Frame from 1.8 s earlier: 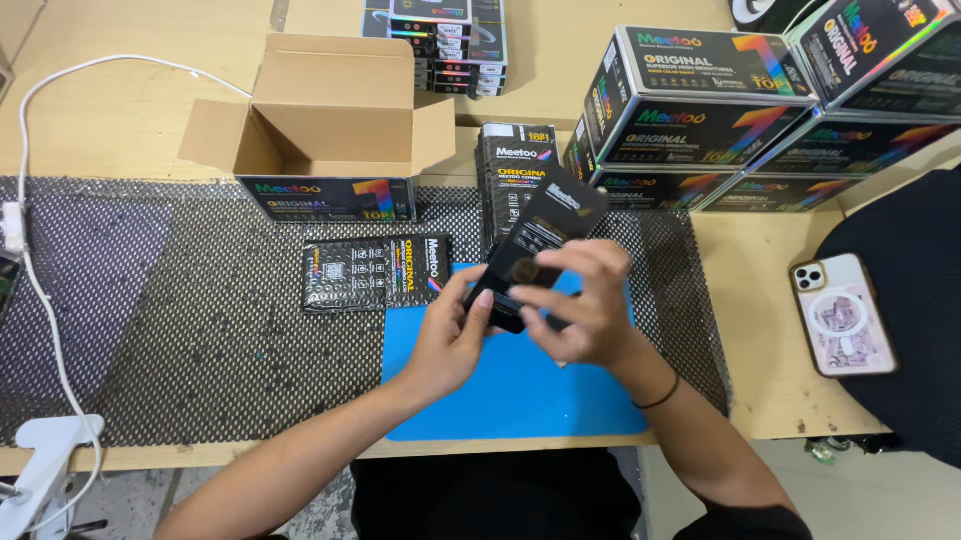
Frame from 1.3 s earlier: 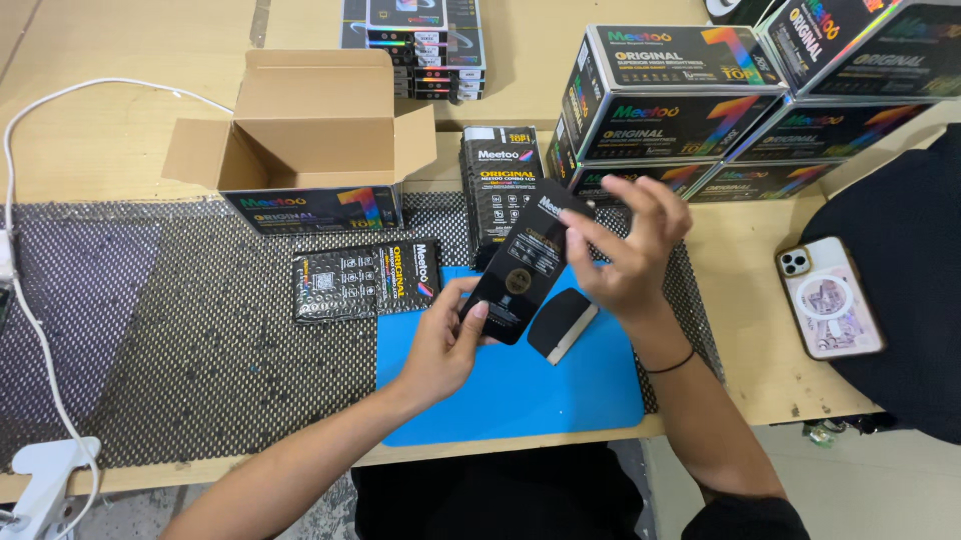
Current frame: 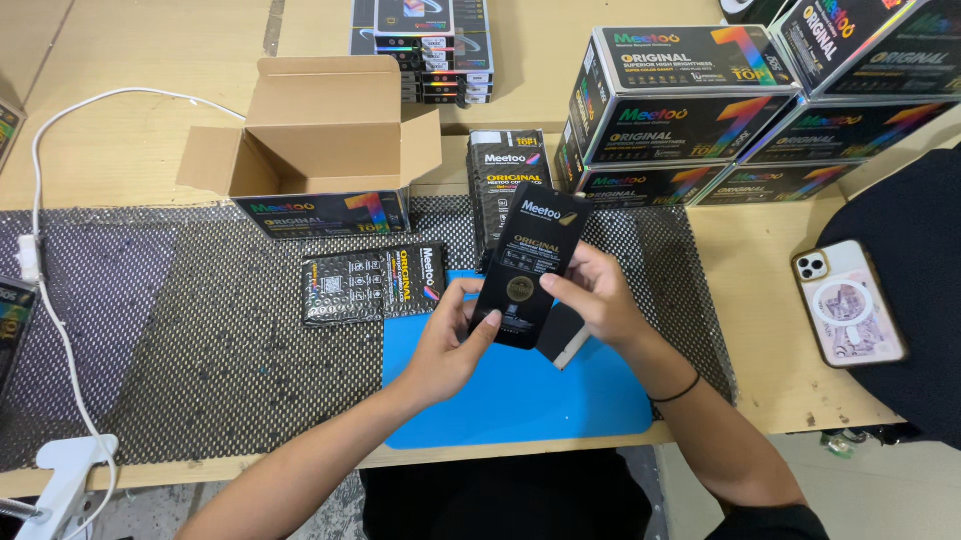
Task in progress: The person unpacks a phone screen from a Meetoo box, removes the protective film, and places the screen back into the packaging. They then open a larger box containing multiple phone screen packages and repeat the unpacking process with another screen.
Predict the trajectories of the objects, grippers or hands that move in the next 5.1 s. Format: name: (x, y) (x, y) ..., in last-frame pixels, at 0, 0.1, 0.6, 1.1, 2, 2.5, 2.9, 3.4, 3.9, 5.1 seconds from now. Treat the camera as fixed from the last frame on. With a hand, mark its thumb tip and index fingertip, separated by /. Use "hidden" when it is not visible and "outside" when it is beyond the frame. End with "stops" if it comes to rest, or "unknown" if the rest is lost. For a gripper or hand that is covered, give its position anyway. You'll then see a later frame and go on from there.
phone LCD screen: (530, 266) (526, 272) (505, 297) (530, 265) (519, 286) (521, 285) (522, 304) (510, 343) (507, 347) (534, 325)
left hand: (498, 313)/(503, 293) (496, 307)/(505, 300) (477, 291)/(484, 293) (495, 319)/(490, 302) (427, 280)/(454, 281) (431, 280)/(457, 273) (450, 286)/(464, 280) (499, 328)/(518, 324) (510, 333)/(512, 329) (484, 373)/(491, 400)
right hand: (539, 279)/(531, 259) (536, 281)/(527, 264) (516, 303)/(507, 284) (542, 285)/(542, 259) (545, 284)/(553, 282) (546, 278)/(555, 280) (544, 316)/(554, 311) (506, 342)/(506, 338) (508, 343)/(505, 343) (545, 348)/(536, 341)

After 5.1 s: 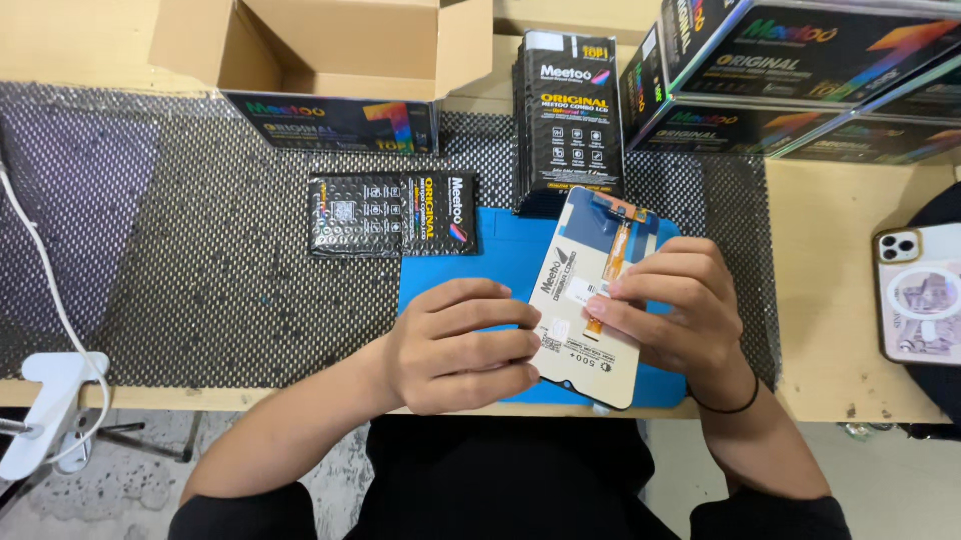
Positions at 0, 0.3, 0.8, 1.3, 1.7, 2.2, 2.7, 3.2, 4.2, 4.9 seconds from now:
phone LCD screen: (595, 295) (595, 296) (604, 290) (627, 294) (657, 304) (674, 321) (678, 315) (676, 315) (660, 308) (678, 295)
left hand: (529, 353)/(534, 385) (531, 356)/(518, 389) (532, 347)/(528, 373) (537, 350)/(531, 366) (512, 376)/(528, 353) (528, 417)/(536, 408) (516, 399)/(515, 403) (512, 403)/(520, 405) (496, 395)/(507, 402) (526, 369)/(519, 354)
right hand: (599, 322)/(587, 310) (599, 321)/(591, 310) (607, 323)/(595, 307) (615, 321)/(613, 325) (650, 329)/(648, 349) (644, 356)/(654, 387) (641, 361)/(670, 384) (643, 360)/(652, 382) (648, 328)/(643, 366) (654, 335)/(661, 353)

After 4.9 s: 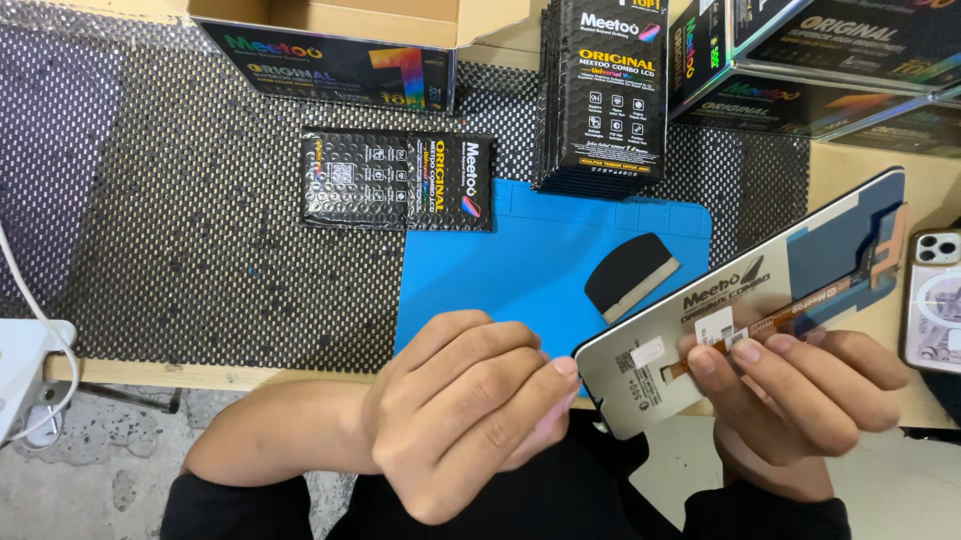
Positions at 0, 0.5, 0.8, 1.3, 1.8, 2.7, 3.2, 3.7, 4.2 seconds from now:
left hand: (573, 388)/(561, 365) (561, 373)/(571, 356) (576, 358)/(566, 361) (595, 376)/(584, 353) (603, 382)/(582, 361) (571, 358)/(576, 352) (556, 352)/(575, 342) (548, 352)/(583, 338) (573, 334)/(562, 341)
right hand: (690, 333)/(701, 356) (688, 324)/(743, 359) (684, 316)/(700, 340) (691, 311)/(700, 334) (691, 321)/(728, 349) (699, 325)/(711, 350) (693, 318)/(704, 342) (696, 315)/(695, 331) (692, 312)/(693, 330)

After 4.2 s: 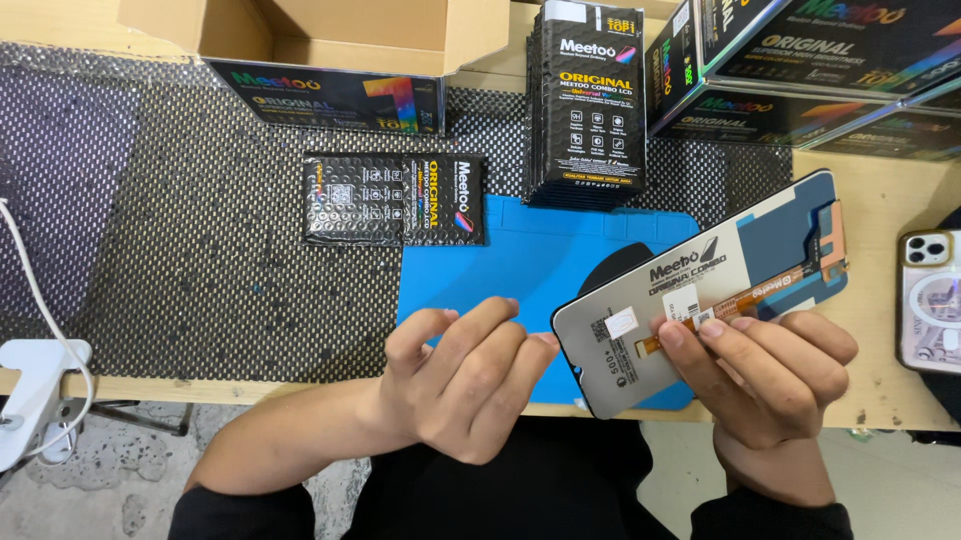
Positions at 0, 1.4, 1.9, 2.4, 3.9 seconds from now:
phone LCD screen: (703, 293) (521, 376) (483, 378) (475, 379) (492, 382)
left hand: (546, 337)/(538, 345) (613, 499)/(610, 482) (576, 526)/(595, 496) (582, 538)/(594, 498) (578, 499)/(592, 493)
right hand: (670, 317)/(670, 333) (632, 527)/(651, 530) (646, 534)/(626, 536) (642, 523)/(635, 521) outside/(636, 449)

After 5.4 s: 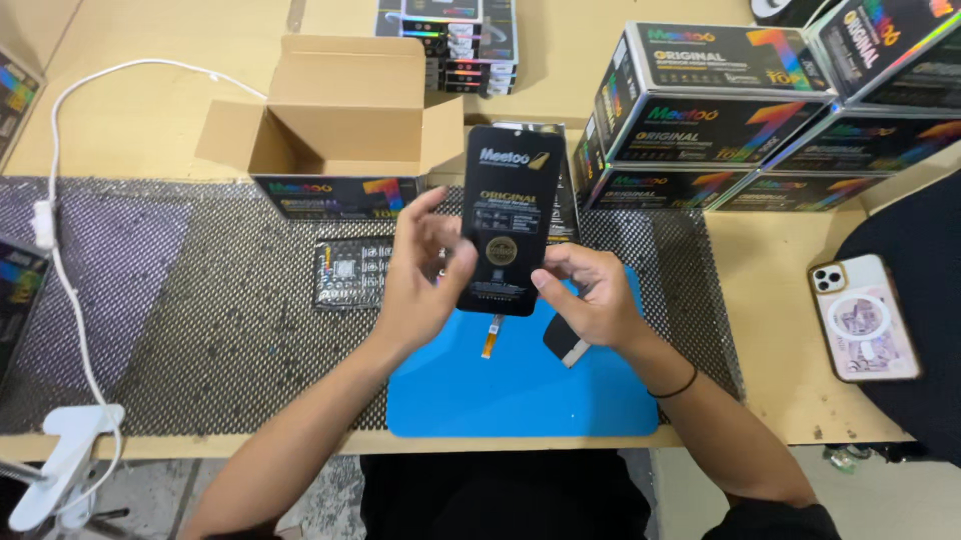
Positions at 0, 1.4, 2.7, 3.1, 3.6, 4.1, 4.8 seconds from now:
phone LCD screen: (508, 222) (531, 277) (529, 296) (522, 312) (540, 332) (538, 334) (549, 277)
left hand: (470, 249)/(438, 191) (469, 261)/(467, 266) (447, 247)/(460, 244) (497, 285)/(515, 286) (502, 296)/(522, 303) (507, 298)/(518, 304) (520, 310)/(516, 311)
right hand: (534, 273)/(523, 260) (540, 304)/(606, 271) (573, 333)/(584, 335) (528, 336)/(589, 293) (529, 313)/(536, 315) (530, 311)/(535, 316) (572, 283)/(561, 284)

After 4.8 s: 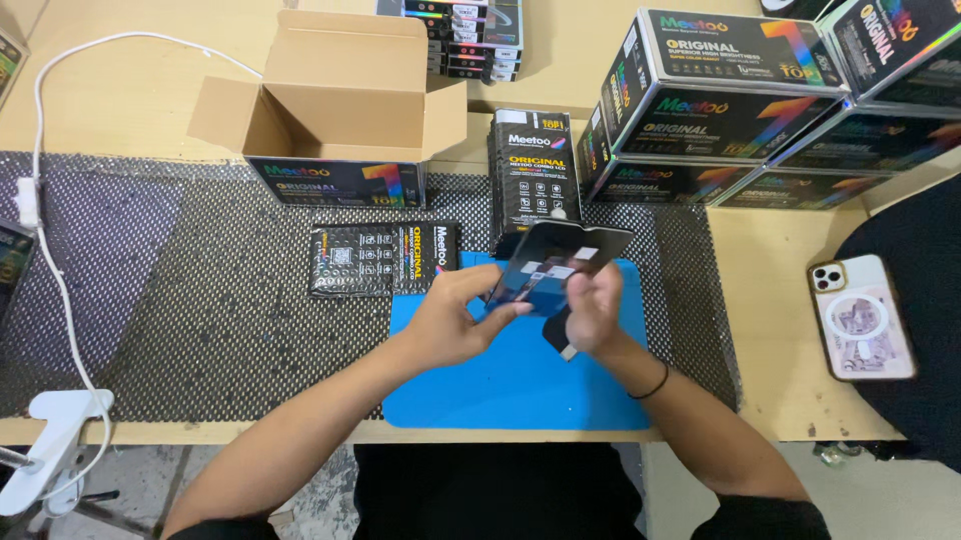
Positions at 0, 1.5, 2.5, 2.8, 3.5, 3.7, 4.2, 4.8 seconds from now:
phone LCD screen: (553, 270) (512, 345) (548, 247) (566, 211) (548, 215) (501, 247) hidden hidden
black Meetoo bubble pouch: (384, 260) (384, 260) (384, 260) (383, 268) (412, 261) (419, 265) (452, 255) hidden
left hand: (523, 303)/(519, 303) (516, 358)/(505, 345) (477, 292)/(491, 209) (435, 325)/(423, 220) (491, 280)/(452, 187) (496, 285)/(474, 203) (425, 246)/(436, 221) (375, 180)/(365, 163)
right hand: (577, 276)/(564, 277) (501, 333)/(494, 316) (607, 223)/(614, 180) (620, 204)/(667, 152) (596, 228)/(640, 179) (521, 275)/(537, 218) (536, 257)/(532, 231) (568, 208)/(587, 183)

